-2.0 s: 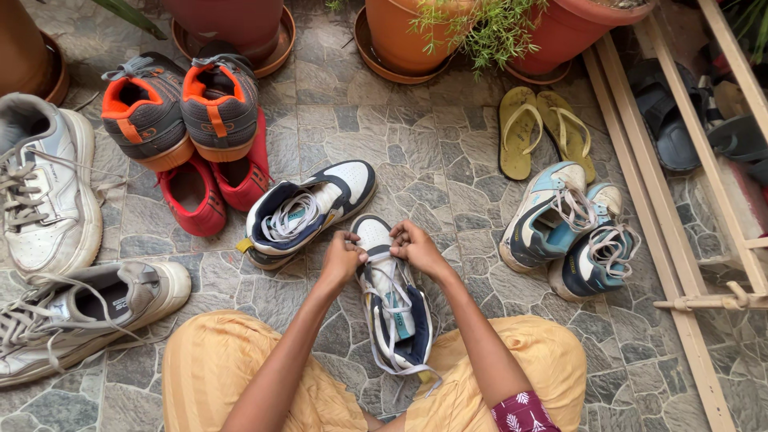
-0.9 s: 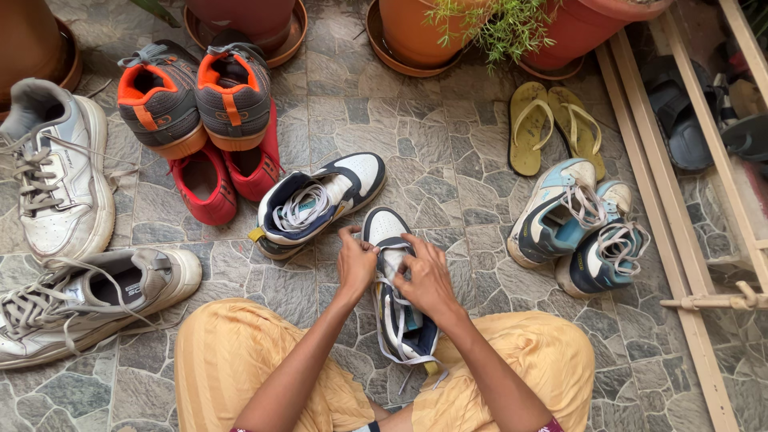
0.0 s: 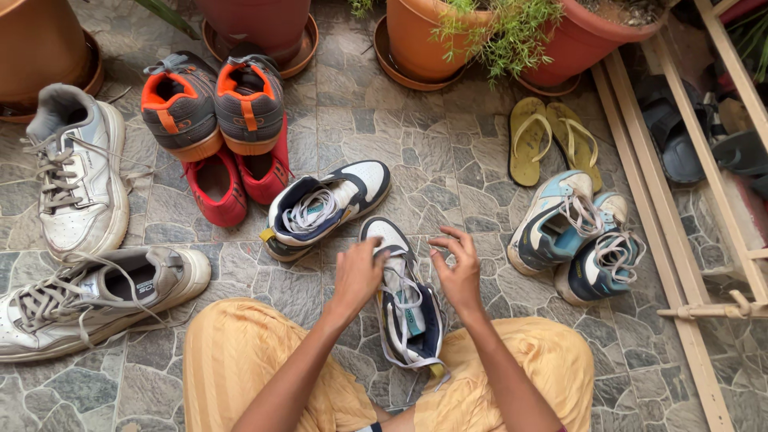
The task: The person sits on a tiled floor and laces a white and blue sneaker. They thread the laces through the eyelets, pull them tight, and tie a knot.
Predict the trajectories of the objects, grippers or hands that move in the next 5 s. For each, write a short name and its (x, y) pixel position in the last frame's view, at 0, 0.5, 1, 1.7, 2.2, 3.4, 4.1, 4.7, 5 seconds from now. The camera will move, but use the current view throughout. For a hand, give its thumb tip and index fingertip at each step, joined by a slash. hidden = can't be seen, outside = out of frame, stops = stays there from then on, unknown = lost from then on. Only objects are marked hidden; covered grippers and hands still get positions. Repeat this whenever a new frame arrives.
white and navy sneaker: (403, 296) (394, 281) stops
white shoelace: (400, 283) (394, 263) (389, 253) (456, 312) (412, 269) (393, 260) (402, 258) (405, 263) (408, 258)
left hand: (389, 258)/(378, 239) (378, 291)/(379, 261) (342, 288)/(333, 313) outside (428, 291)/(407, 316) (392, 232)/(397, 219) (396, 231)/(402, 219) (399, 231)/(404, 212) (401, 229)/(400, 218)
right hand: (430, 253)/(431, 243) (427, 289)/(421, 285) (404, 330)/(401, 322) outside (441, 399)/(420, 366) (403, 239)/(405, 234) (413, 238)/(412, 226) (409, 267)/(416, 269) (419, 268)/(420, 277)

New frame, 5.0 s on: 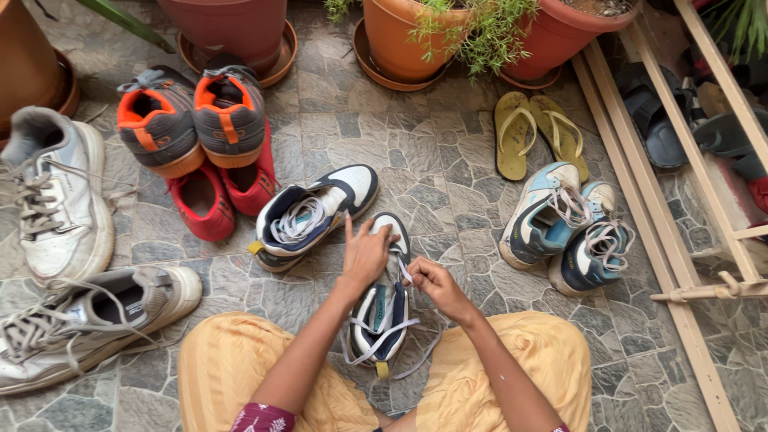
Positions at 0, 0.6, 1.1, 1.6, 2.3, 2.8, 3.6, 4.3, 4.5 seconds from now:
white shoelace: (400, 266) (388, 273) (389, 271) (385, 270) (397, 277) (403, 271) (390, 283) (369, 306) (348, 300)
left hand: (391, 236)/(391, 225) (371, 257)/(370, 249) (368, 256)/(372, 238) (355, 263)/(341, 255) (380, 337)/(349, 286) (269, 328)/(279, 289) (296, 322)/(323, 289) (327, 289)/(325, 251) (122, 407)/(150, 353)
right hand: (410, 275)/(412, 284) (411, 261)/(410, 252) (400, 264)/(395, 258) (409, 276)/(410, 263) (418, 305)/(410, 269) (606, 242)/(607, 232) (407, 283)/(398, 270) (384, 310)/(382, 306) (395, 291)/(391, 272)

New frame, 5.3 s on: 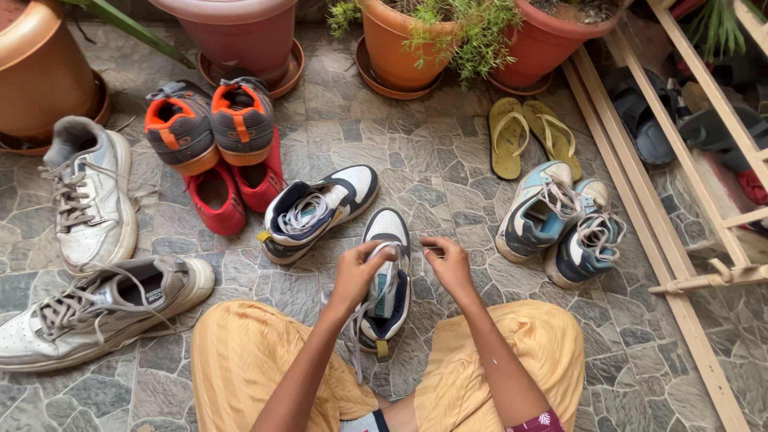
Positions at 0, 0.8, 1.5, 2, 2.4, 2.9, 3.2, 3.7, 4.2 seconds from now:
white shoelace: (378, 254) (387, 249) (381, 260) (394, 255) (373, 260) (372, 276) (392, 249) stops
left hand: (390, 249)/(395, 249) (472, 347)/(483, 316) (505, 284)/(523, 250) (398, 253)/(402, 237) (335, 228)/(344, 222) (227, 277)/(224, 255) (402, 249)/(403, 242) (390, 257)/(388, 254) (390, 249)/(386, 250)
right hand: (423, 250)/(420, 238) (418, 235)/(410, 230) (391, 254)/(388, 247) (413, 240)/(410, 231) (400, 252)/(410, 246) (404, 261)/(410, 246) (411, 254)/(419, 237) stops

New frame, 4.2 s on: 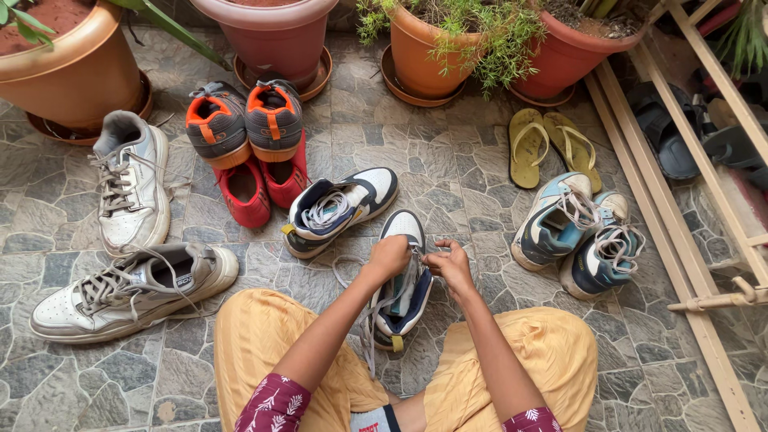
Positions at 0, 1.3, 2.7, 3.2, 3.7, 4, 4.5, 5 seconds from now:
white shoelace: (408, 252) (383, 260) (407, 256) (410, 257) (416, 253) stops
left hand: (405, 250)/(401, 251) (57, 355)/(59, 342) (409, 257)/(405, 254) (385, 255)/(393, 235) (380, 251)/(381, 231) (380, 249)/(383, 235) (384, 253)/(385, 233) (381, 258)/(382, 241)
right hand: (429, 255)/(437, 243) (426, 259)/(423, 250) (419, 256)/(417, 260) (435, 252)/(431, 251) (614, 254)/(620, 251) (490, 242)/(496, 221) (468, 241)/(461, 236) (476, 249)/(476, 237)

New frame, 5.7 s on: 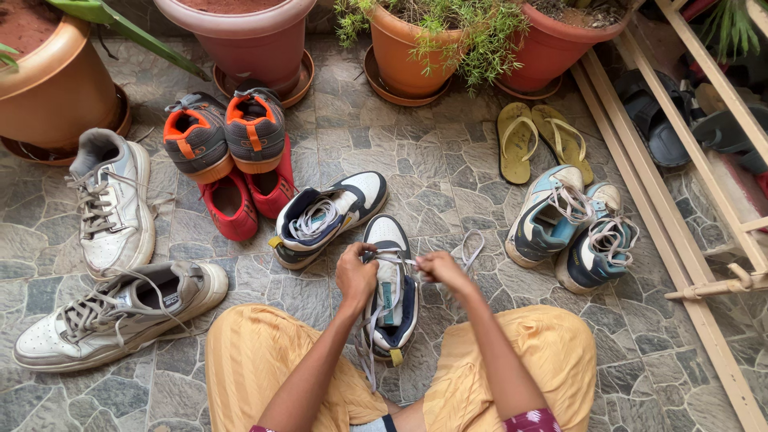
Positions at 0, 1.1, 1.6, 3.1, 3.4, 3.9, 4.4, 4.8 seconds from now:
white shoelace: (396, 259) (383, 275) (374, 278) (402, 262) (405, 264) (391, 255) (395, 252) (385, 248)
left hand: (374, 263)/(372, 250) (269, 340)/(278, 322) (69, 404)/(73, 375) (397, 248)/(388, 244) (398, 248)/(390, 243) (392, 230)/(388, 238) (408, 208)/(399, 218) (310, 237)/(305, 220)
right hand: (416, 259)/(415, 269) (356, 327)/(339, 308) (319, 387)/(311, 360) (417, 287)/(414, 280) (410, 283)/(415, 272) (404, 289)/(414, 268) (408, 274)/(423, 277) (406, 273)/(423, 275)

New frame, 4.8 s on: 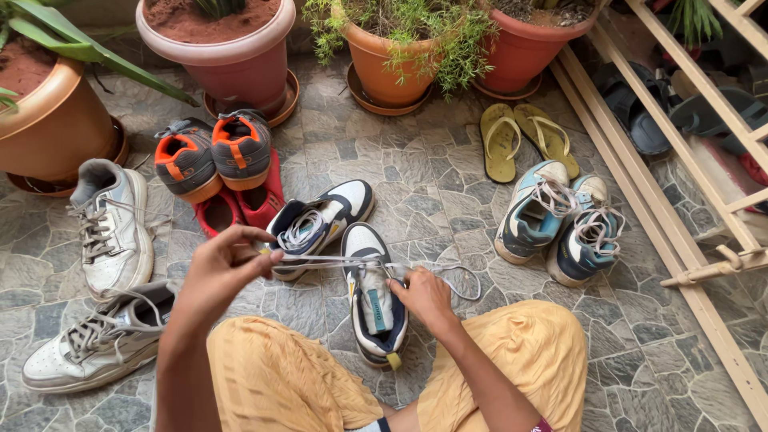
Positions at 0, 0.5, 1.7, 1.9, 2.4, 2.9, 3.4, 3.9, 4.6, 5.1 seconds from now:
white shoelace: (354, 260) (343, 251) (383, 269) (382, 271) (371, 269) (349, 272) (334, 285) (332, 302) (381, 278) (392, 296)
left hand: (278, 253)/(276, 237) (251, 252)/(223, 194) (372, 265)/(376, 259) (369, 271)/(376, 269) (350, 280)/(346, 274) (269, 305)/(270, 292) (148, 368)/(144, 357) (273, 316)/(291, 295) (374, 278)/(371, 258) (366, 282)/(353, 262)
right hand: (389, 284)/(406, 285) (386, 270)/(385, 263) (402, 268)/(397, 268) (406, 273)/(400, 273) (407, 272)/(400, 271) (386, 267)/(379, 260) (338, 308)/(335, 274) (355, 303)/(343, 287) (394, 280)/(384, 270) (450, 253)/(446, 247)

